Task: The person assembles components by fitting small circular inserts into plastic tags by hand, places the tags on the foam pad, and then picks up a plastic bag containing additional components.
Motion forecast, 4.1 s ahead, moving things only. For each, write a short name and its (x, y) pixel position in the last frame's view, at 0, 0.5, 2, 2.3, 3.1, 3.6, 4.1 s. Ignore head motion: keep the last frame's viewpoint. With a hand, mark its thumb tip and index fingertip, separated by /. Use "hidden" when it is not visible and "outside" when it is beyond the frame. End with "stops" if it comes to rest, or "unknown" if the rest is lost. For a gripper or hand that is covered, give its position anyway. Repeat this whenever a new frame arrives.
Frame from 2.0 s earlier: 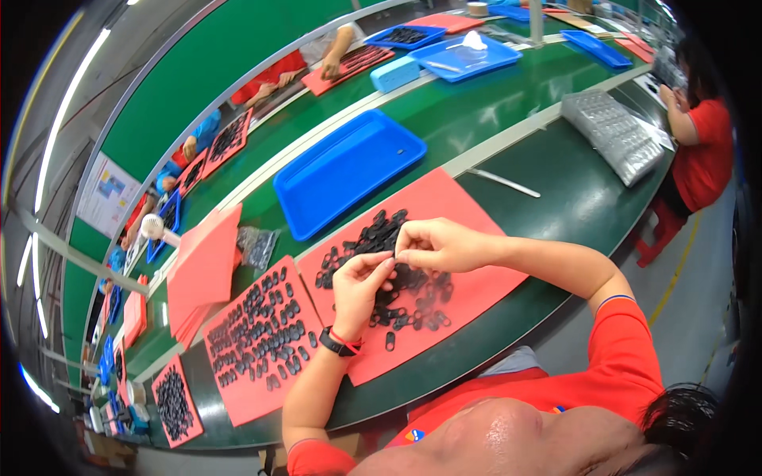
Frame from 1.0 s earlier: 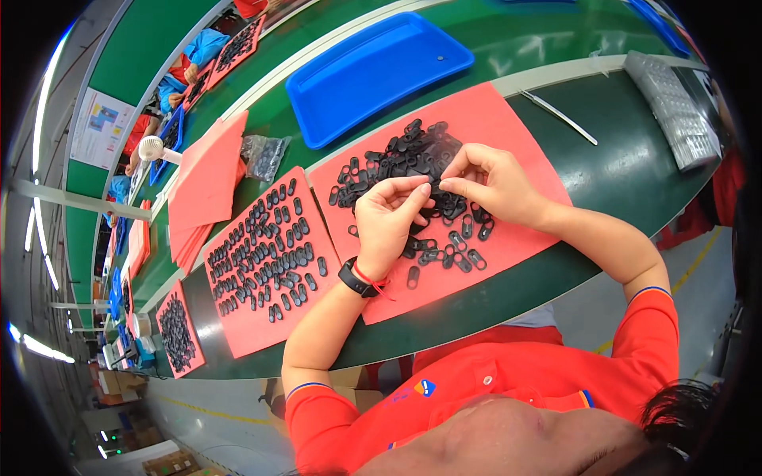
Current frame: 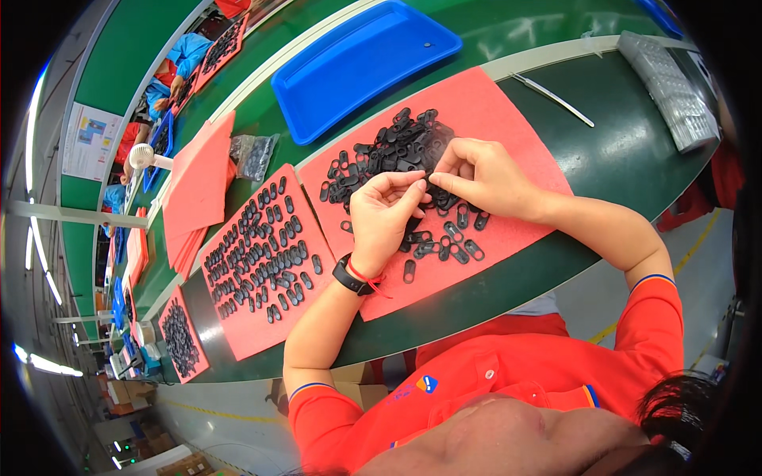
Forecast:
black oval plastic tag: (427, 177) (428, 179) (435, 191) (435, 192) (409, 183) (264, 291) (275, 278)
left hand: (422, 183)/(422, 173) (420, 185)/(421, 176) (429, 193)/(430, 188) (430, 194)/(431, 188) (394, 192)/(397, 182) (257, 291)/(250, 285) (270, 284)/(262, 278)
right hand: (439, 177)/(448, 174) (437, 179)/(447, 171) (444, 194)/(445, 191) (444, 194)/(446, 193) (445, 185)/(446, 185) (445, 194)/(446, 193) (447, 197)/(445, 195)

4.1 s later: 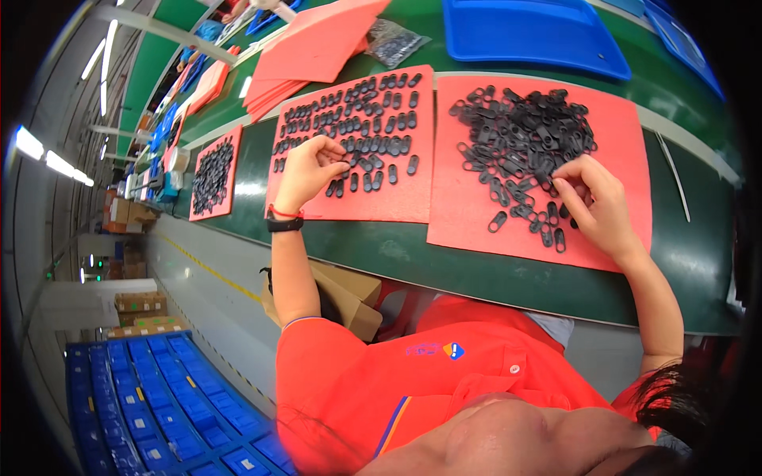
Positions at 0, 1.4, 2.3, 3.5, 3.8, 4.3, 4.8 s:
clear plastic bag of small dark inserts: (394, 44) (394, 44) (392, 43) (529, 21) (634, 123) (652, 177) (651, 192)
pile of black plastic tags: (524, 145) (538, 142) (521, 140) (541, 144) stops
left hand: (343, 163)/(339, 153) (516, 197)/(533, 140) (385, 43)/(377, 42) outside (623, 92)/(617, 97) (619, 153)/(613, 154) (604, 171)/(599, 150)
right hand: (563, 181)/(562, 178) (559, 239)/(558, 165) (573, 169)/(580, 131) (610, 139)/(605, 112) (650, 142)/(622, 120) (661, 177)/(655, 163) (661, 190)/(660, 180)

